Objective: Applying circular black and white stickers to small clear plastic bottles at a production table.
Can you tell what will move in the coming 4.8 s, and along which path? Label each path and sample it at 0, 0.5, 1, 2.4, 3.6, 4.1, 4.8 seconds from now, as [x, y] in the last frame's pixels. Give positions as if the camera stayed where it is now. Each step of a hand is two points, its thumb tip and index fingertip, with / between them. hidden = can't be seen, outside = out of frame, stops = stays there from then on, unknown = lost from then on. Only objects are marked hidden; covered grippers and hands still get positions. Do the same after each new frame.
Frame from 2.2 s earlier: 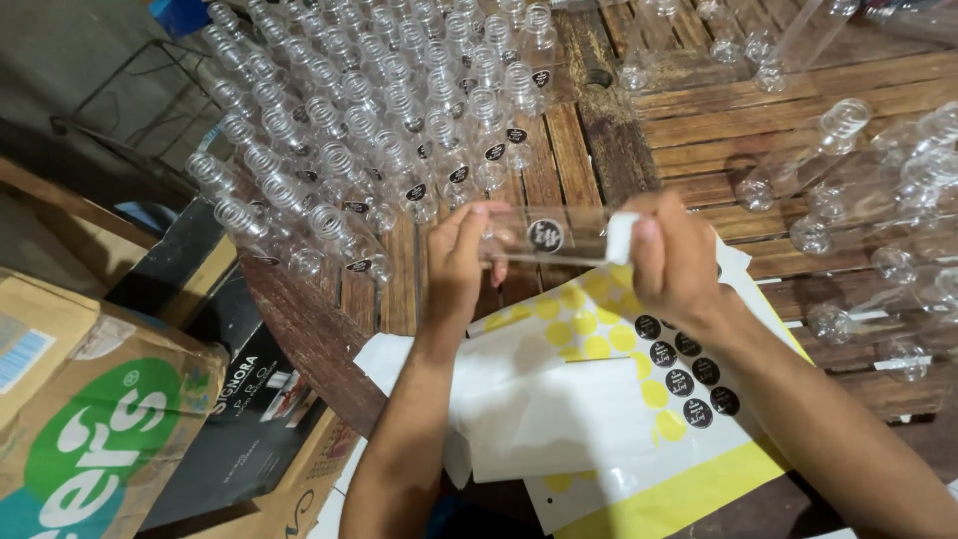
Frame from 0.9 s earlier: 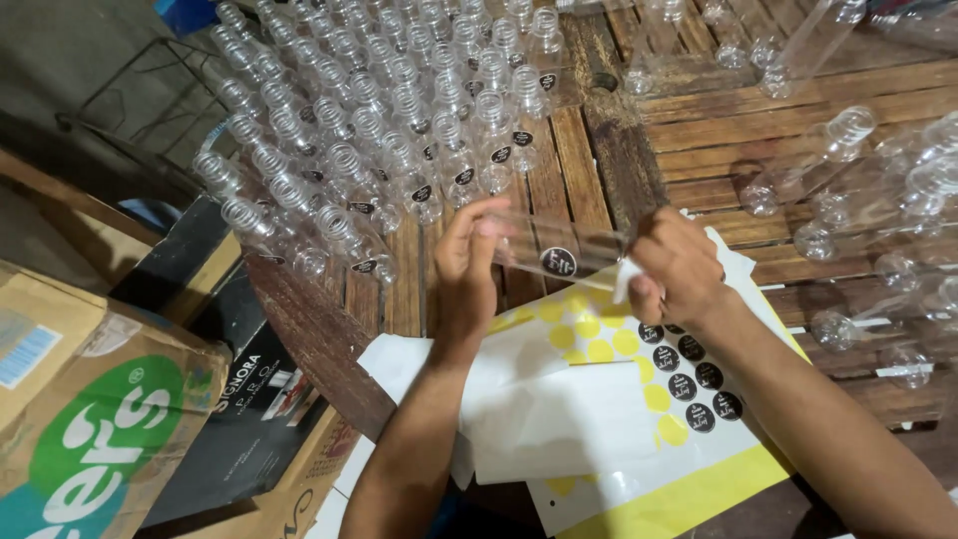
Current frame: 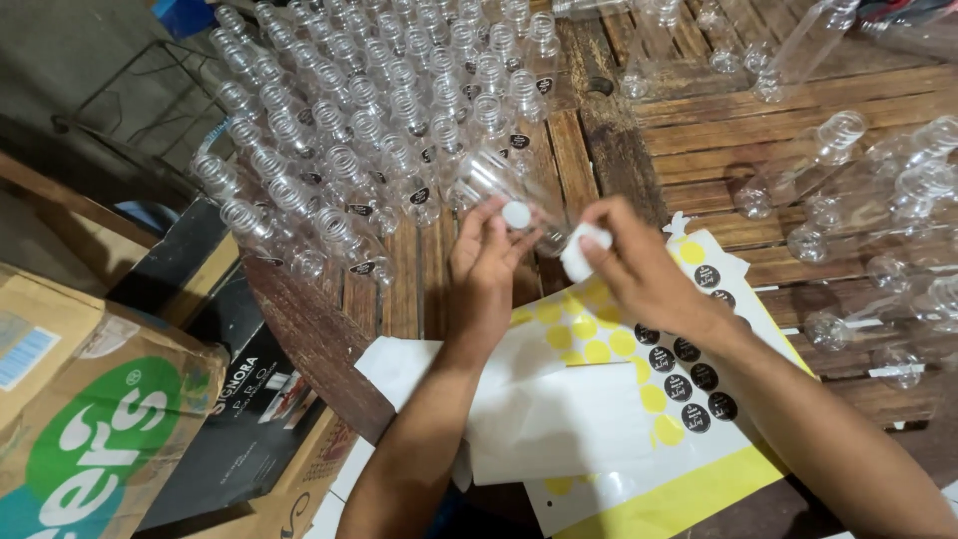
clear plastic bottle with round black sticker: [513, 199] [547, 228] [561, 243] [565, 264] [572, 262] [570, 263] [580, 270]
small white tissue: [584, 250] [561, 278] [562, 240] [607, 228] [627, 230] [628, 236] [680, 232]
left hand: [498, 219]/[504, 200] [518, 218]/[557, 209] [537, 227]/[567, 229] [549, 252]/[574, 239] [549, 252]/[579, 237] [549, 253]/[579, 237] [546, 258]/[582, 244]
right hand: [586, 241]/[578, 225] [542, 282]/[548, 264] [565, 268]/[553, 258] [607, 226]/[591, 193] [615, 236]/[605, 203] [604, 244]/[598, 212] [675, 225]/[647, 215]

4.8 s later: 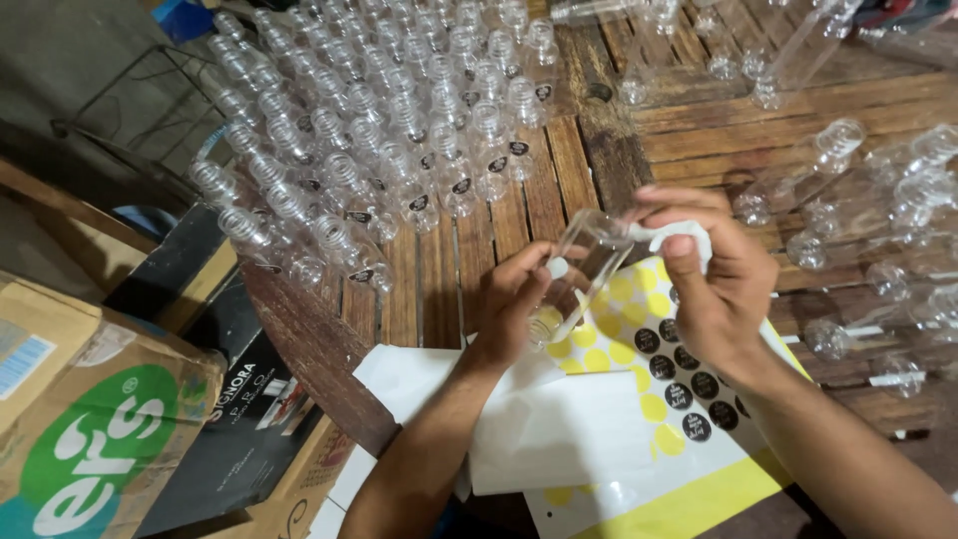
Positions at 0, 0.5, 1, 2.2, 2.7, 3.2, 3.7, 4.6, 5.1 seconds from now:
clear plastic bottle with round black sticker: [578, 277] [581, 286] [558, 272] [559, 262] [568, 271] [571, 273] [565, 276] [565, 277] [561, 269]
small white tissue: [677, 240] [661, 233] [584, 226] [613, 247] [615, 248] [619, 249] [621, 255] [618, 251] [613, 243]
left hand: [543, 265]/[580, 251] [543, 310]/[566, 262] [547, 288]/[561, 253] [541, 273]/[557, 247] [550, 283]/[568, 255] [543, 284]/[564, 254] [541, 300]/[554, 260] [544, 294]/[549, 255] [543, 288]/[550, 249]
right hand: [672, 233]/[644, 222] [677, 231]/[665, 198] [608, 297]/[592, 245] [611, 292]/[599, 231] [630, 318]/[616, 234] [630, 323]/[631, 230] [656, 356]/[661, 246] [622, 327]/[640, 238] [613, 331]/[620, 248]

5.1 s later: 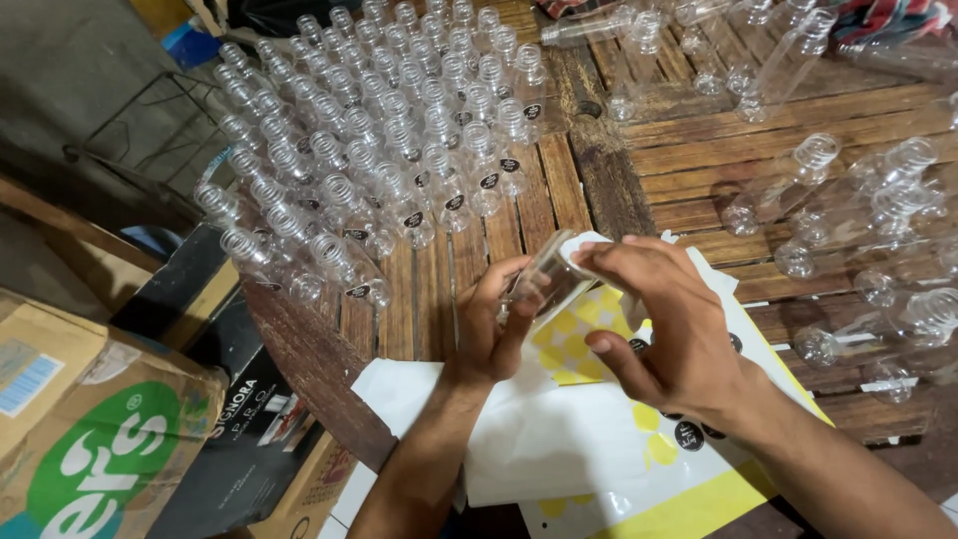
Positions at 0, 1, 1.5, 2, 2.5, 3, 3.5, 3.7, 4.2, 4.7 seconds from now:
small white tissue: [593, 258] [578, 243] [568, 229] [569, 236] [576, 251] [568, 239] [578, 253] [574, 244] [574, 242] [574, 218]
right hand: [595, 341]/[600, 261] [574, 346]/[577, 265] [566, 338]/[561, 242] [576, 353]/[571, 253] [607, 300]/[594, 241] [578, 331]/[571, 241] [581, 339]/[587, 248] [577, 335]/[580, 248] [585, 347]/[584, 252] [570, 338]/[574, 246]

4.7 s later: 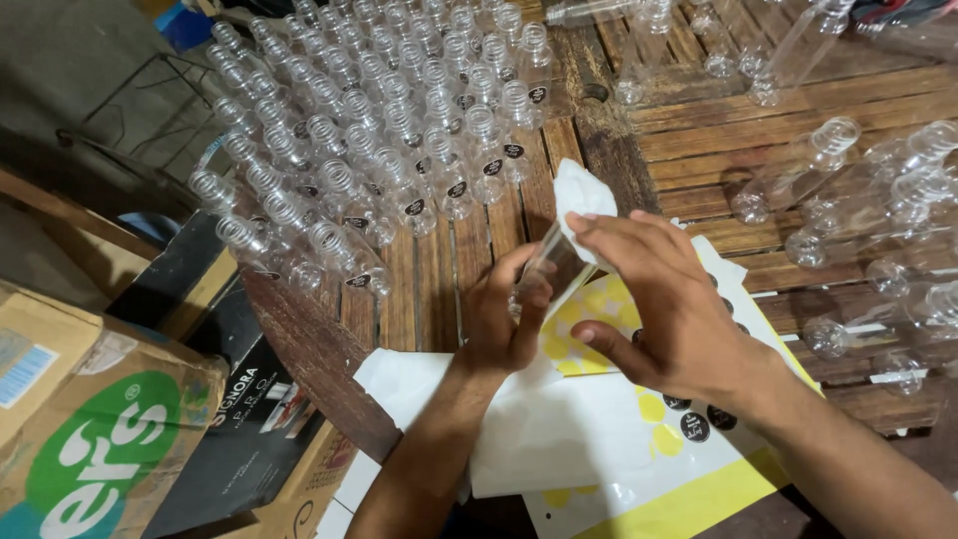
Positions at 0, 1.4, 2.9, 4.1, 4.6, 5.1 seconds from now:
small white tissue: [584, 205] [595, 220] [594, 232] [587, 268] [564, 246] [557, 239]
right hand: [578, 330]/[584, 235] [590, 316]/[600, 230] [595, 292]/[600, 229] [588, 313]/[587, 244] [570, 315]/[569, 225] [567, 329]/[568, 234]

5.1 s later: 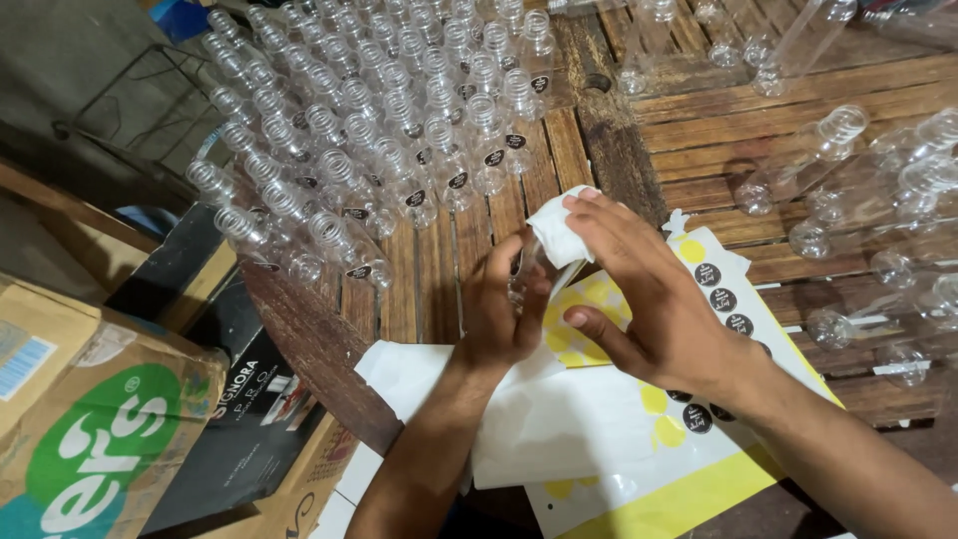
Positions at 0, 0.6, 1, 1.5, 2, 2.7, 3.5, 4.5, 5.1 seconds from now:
clear plastic bottle with round black sticker: [549, 260] [544, 250] [546, 249] [544, 248] [551, 256] [554, 250] [555, 250] [588, 268] [587, 268]
small white tissue: [560, 229] [561, 236] [563, 235] [561, 237] [569, 228] [590, 244] [593, 246] [623, 295] [632, 269]
left hand: [541, 287]/[534, 240] [535, 279]/[527, 236] [534, 277]/[524, 231] [533, 274]/[521, 226] [542, 284]/[533, 237] [544, 283]/[537, 231] [546, 279]/[537, 230] [584, 314]/[577, 253] [582, 310]/[576, 251]
right hand: [571, 320]/[571, 224] [577, 332]/[571, 237] [583, 332]/[578, 234] [586, 328]/[578, 230] [586, 310]/[583, 220] [595, 293]/[585, 249] [591, 277]/[570, 280] [634, 262]/[584, 219] [631, 239]/[629, 240]

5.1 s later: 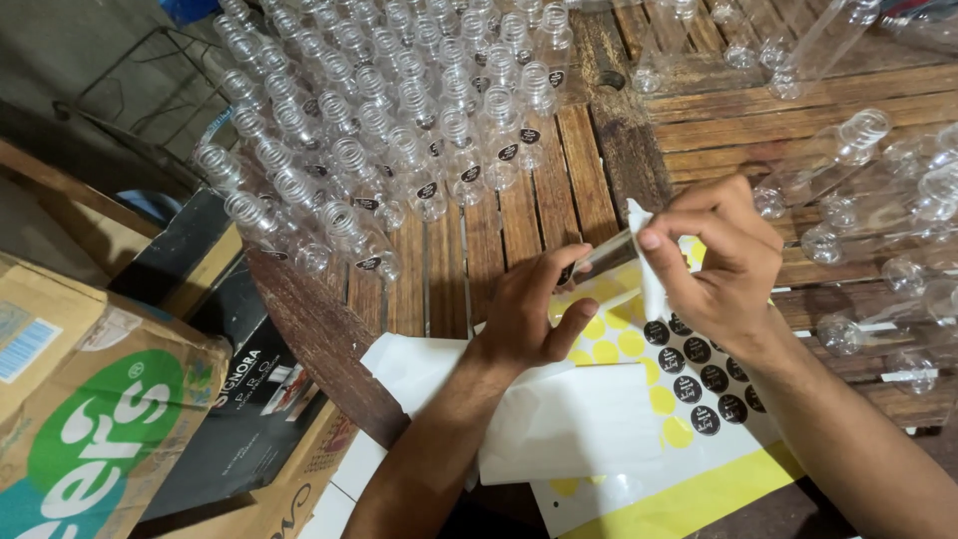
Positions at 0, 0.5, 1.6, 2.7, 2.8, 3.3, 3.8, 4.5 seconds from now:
clear plastic bottle with round black sticker: [603, 265] [562, 244] [573, 250] stops
small white tissue: [648, 266] [606, 218] [616, 227] [610, 224] [609, 224] [617, 229] [620, 235] [624, 242]
left hand: [597, 307]/[591, 248] [549, 270]/[540, 221] [559, 278]/[548, 227] stops
right hand: [649, 236]/[647, 238] [609, 252]/[602, 217] [633, 248]/[613, 217] [614, 261]/[612, 227] [614, 262]/[614, 227] [613, 259]/[614, 227] [613, 260]/[618, 233] [613, 266]/[622, 238]

